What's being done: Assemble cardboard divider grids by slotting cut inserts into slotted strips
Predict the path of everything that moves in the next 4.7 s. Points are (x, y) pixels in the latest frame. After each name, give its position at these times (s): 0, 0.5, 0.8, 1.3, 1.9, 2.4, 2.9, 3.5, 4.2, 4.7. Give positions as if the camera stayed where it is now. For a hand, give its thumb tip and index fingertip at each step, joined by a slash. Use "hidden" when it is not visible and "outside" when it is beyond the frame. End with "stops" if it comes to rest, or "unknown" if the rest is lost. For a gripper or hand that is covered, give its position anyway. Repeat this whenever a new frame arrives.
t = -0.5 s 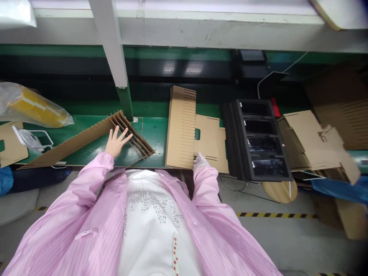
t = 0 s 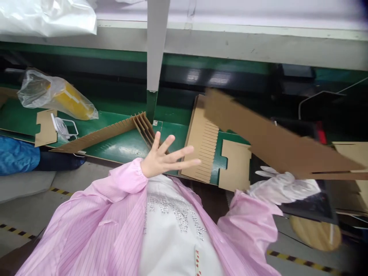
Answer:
cardboard divider grid with slotted strips: (122, 126) (122, 126) (122, 126) (120, 130) (119, 130) (118, 130) (112, 132) (108, 132) stops
notched cardboard insert: hidden (160, 93) (159, 122) (149, 134) (139, 137) (136, 138) (134, 142) stops
left hand: (173, 155)/(196, 157) (153, 133)/(151, 122) (150, 160)/(151, 153) (151, 168)/(154, 165) (151, 168)/(154, 165) (151, 167)/(154, 165) (129, 138)/(132, 134) (125, 124)/(127, 121) stops

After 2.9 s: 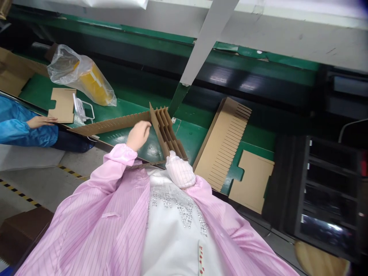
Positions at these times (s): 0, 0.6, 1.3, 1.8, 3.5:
cardboard divider grid with slotted strips: (133, 120) (125, 120) (126, 120) (126, 121) (141, 119)
left hand: (149, 129)/(152, 126) (145, 115)/(147, 111) (145, 112)/(147, 113) (145, 113)/(146, 113) (178, 134)/(178, 119)
right hand: (171, 157)/(172, 153) (172, 161)/(174, 146) (171, 162)/(169, 142) (174, 163)/(170, 145) (231, 185)/(254, 188)

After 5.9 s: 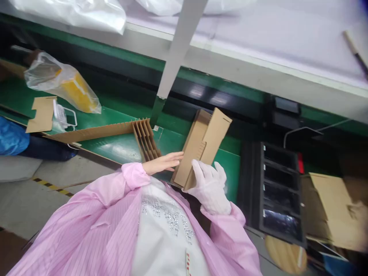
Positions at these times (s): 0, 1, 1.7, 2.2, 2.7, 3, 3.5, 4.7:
notched cardboard insert: (212, 146) (196, 151) (220, 169) (254, 145) (255, 157) (183, 145) (152, 140) (143, 143)
notched cardboard insert: (210, 146) (192, 150) (194, 145) (166, 141) (181, 145) stops
left hand: (180, 163)/(185, 153) (185, 163)/(186, 162) (172, 152)/(172, 154) (150, 146)/(153, 146) (172, 155)/(172, 149) (140, 165)/(143, 161) (142, 175)/(145, 173) (142, 175)/(143, 173)
right hand: (187, 182)/(194, 160) (172, 190)/(201, 161) (198, 200)/(235, 158) (268, 188)/(274, 171) (232, 187)/(219, 180) (192, 176)/(192, 173) (164, 175)/(170, 166) (153, 171)/(160, 161)

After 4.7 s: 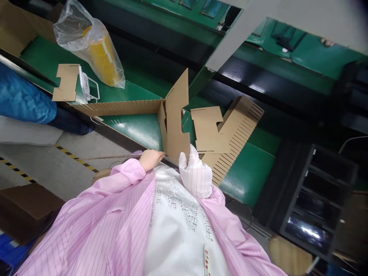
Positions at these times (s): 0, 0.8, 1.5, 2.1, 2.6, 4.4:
notched cardboard insert: (175, 121) (171, 122) (165, 121) (164, 124) (162, 124) (168, 131)
left hand: (164, 156)/(165, 155) (163, 156)/(164, 155) (163, 156)/(164, 155) (163, 157)/(163, 156) (163, 156)/(163, 156) (168, 118)/(166, 108)
right hand: (183, 154)/(193, 145) (174, 158)/(179, 149) (172, 155)/(176, 147) (173, 155)/(176, 149) (170, 152)/(174, 144) unknown

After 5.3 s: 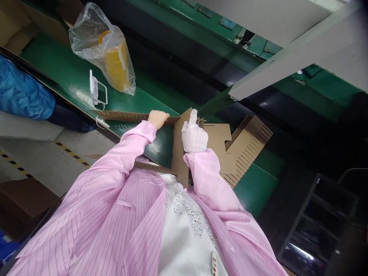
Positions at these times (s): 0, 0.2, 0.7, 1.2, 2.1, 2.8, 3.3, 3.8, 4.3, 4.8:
cardboard divider grid with slotted strips: (145, 117) (145, 117) (145, 118) (145, 117) (162, 118) (163, 118) (163, 117) stops
left hand: (166, 120)/(165, 120) (166, 119)/(166, 120) (165, 119)/(166, 120) (168, 118)/(170, 114) (177, 177)/(173, 174) (177, 173)/(172, 173) (177, 174)/(171, 174) (176, 175)/(171, 174) (175, 174)/(171, 173) (174, 172)/(169, 172)
right hand: (188, 124)/(197, 111) (187, 123)/(196, 110) (186, 123)/(195, 109) (182, 125)/(187, 111) (190, 169)/(188, 171) (190, 166)/(191, 167) (189, 163)/(191, 164) (190, 161)/(193, 163) (187, 160)/(190, 162) (179, 165)/(186, 169)

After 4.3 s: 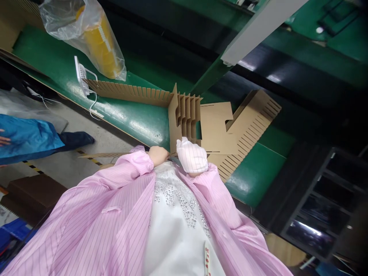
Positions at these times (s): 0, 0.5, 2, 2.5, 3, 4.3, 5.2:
notched cardboard insert: (217, 129) (217, 129) (216, 122) (212, 125) (283, 122) (189, 118) (174, 115)
right hand: (179, 141)/(183, 144) (171, 147)/(180, 152) (205, 138)/(220, 130) (213, 140)/(238, 126) (261, 159)/(260, 157) (184, 148)/(194, 143) (173, 142)/(176, 140)

